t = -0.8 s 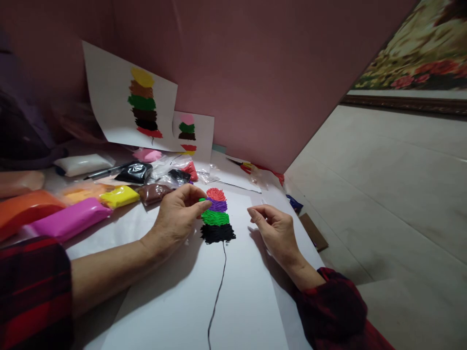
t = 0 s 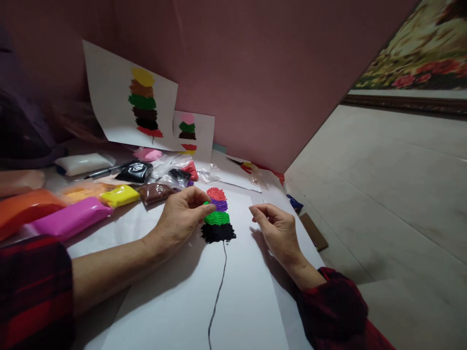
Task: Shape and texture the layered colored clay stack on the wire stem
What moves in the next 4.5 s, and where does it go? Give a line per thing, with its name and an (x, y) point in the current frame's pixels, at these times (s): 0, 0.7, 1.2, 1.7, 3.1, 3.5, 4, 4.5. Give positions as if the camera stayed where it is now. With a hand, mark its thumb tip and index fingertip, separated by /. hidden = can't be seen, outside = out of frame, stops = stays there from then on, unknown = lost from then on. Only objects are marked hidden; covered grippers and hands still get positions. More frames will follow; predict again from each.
left hand: (217, 204)/(210, 204) (220, 201)/(207, 205) (222, 204)/(208, 206) (215, 201)/(216, 205) (219, 206)/(215, 211) (220, 209)/(216, 214) (220, 211)/(217, 211) (215, 203)/(212, 207)
right hand: (253, 209)/(249, 213) (252, 209)/(249, 214) (251, 210)/(248, 215) (250, 212)/(246, 218) (243, 222)/(239, 229) stops

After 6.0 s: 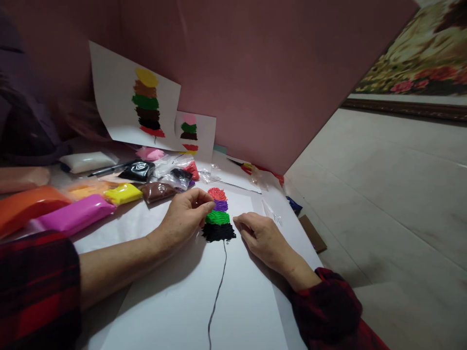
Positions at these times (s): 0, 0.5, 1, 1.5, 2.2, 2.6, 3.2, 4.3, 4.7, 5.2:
left hand: (217, 204)/(214, 205) (217, 204)/(213, 206) (216, 204)/(213, 205) (215, 205)/(214, 207) (217, 205)/(214, 208) (218, 205)/(215, 209) (220, 207)/(215, 210) (219, 208)/(217, 211) (225, 213)/(225, 216) (226, 217)/(227, 218)
right hand: (240, 224)/(235, 231) (240, 223)/(236, 232) (244, 223)/(237, 230) (242, 222)/(237, 232) (250, 223)/(235, 224) (250, 223)/(241, 226) (246, 224)/(235, 229) (246, 222)/(238, 218) (241, 228)/(232, 219) (240, 231)/(228, 222)

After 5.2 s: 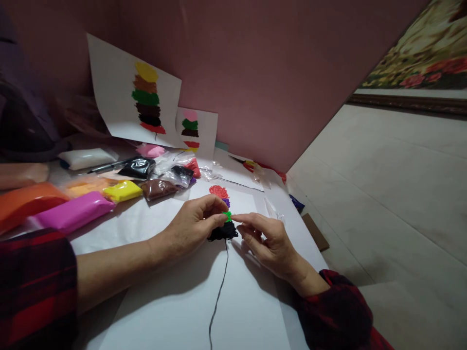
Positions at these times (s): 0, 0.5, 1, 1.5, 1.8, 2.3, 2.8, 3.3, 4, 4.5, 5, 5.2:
small green clay piece: (228, 215) (239, 214) (248, 213) (242, 221) (244, 216) (251, 218) (249, 228) (248, 226) (260, 207) hidden hidden hidden
left hand: (228, 216)/(229, 216) (235, 228)/(234, 220) (226, 195)/(220, 210) (222, 194)/(217, 209) (222, 195)/(217, 210) (222, 197)/(216, 210) stops
right hand: (242, 230)/(230, 220) (234, 236)/(231, 229) (250, 216)/(251, 220) (246, 221)/(244, 226) (247, 216)/(248, 222) (253, 216)/(257, 218) (252, 223)/(250, 228) (250, 220)/(250, 225) (260, 202)/(263, 204) (254, 213)/(254, 219) stops

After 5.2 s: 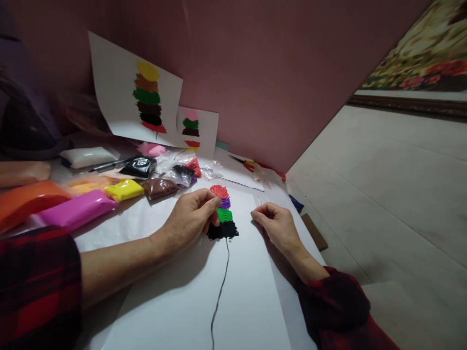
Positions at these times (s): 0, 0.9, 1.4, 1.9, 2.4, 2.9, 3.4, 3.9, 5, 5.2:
left hand: (223, 199)/(218, 211) (219, 193)/(215, 204) (219, 193)/(215, 206) (221, 195)/(215, 207) (220, 196)/(216, 208) (220, 195)/(216, 207) (220, 195)/(216, 208) (226, 202)/(222, 216) (230, 213)/(227, 226) (229, 211)/(225, 227)
right hand: (253, 212)/(255, 217) (254, 206)/(256, 213) (252, 210)/(249, 207) (251, 210)/(257, 218) (255, 206)/(252, 208) (253, 207)/(257, 211) (250, 210)/(258, 214) (258, 204)/(256, 214) (256, 206)/(258, 210) (259, 203)/(253, 206)

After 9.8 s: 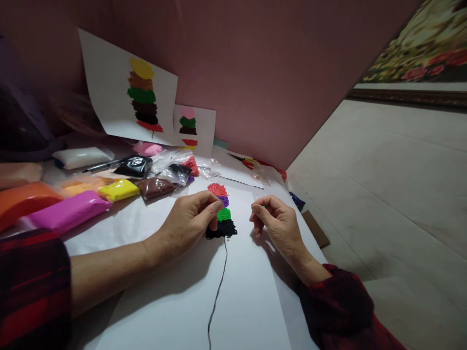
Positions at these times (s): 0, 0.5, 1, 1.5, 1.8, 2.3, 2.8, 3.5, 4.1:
left hand: (223, 203)/(220, 218) (220, 197)/(215, 210) (217, 193)/(212, 209) (218, 194)/(213, 210) (218, 194)/(212, 211) (219, 200)/(216, 216) (212, 188)/(208, 202) (209, 186)/(206, 197) (209, 186)/(207, 198)
right hand: (252, 203)/(255, 209) (256, 201)/(257, 202) (264, 164)/(259, 182) (243, 189)/(242, 188) (240, 190)/(237, 192) (246, 185)/(243, 199) (243, 187)/(242, 193) (252, 184)/(247, 187) (249, 185)/(245, 192)

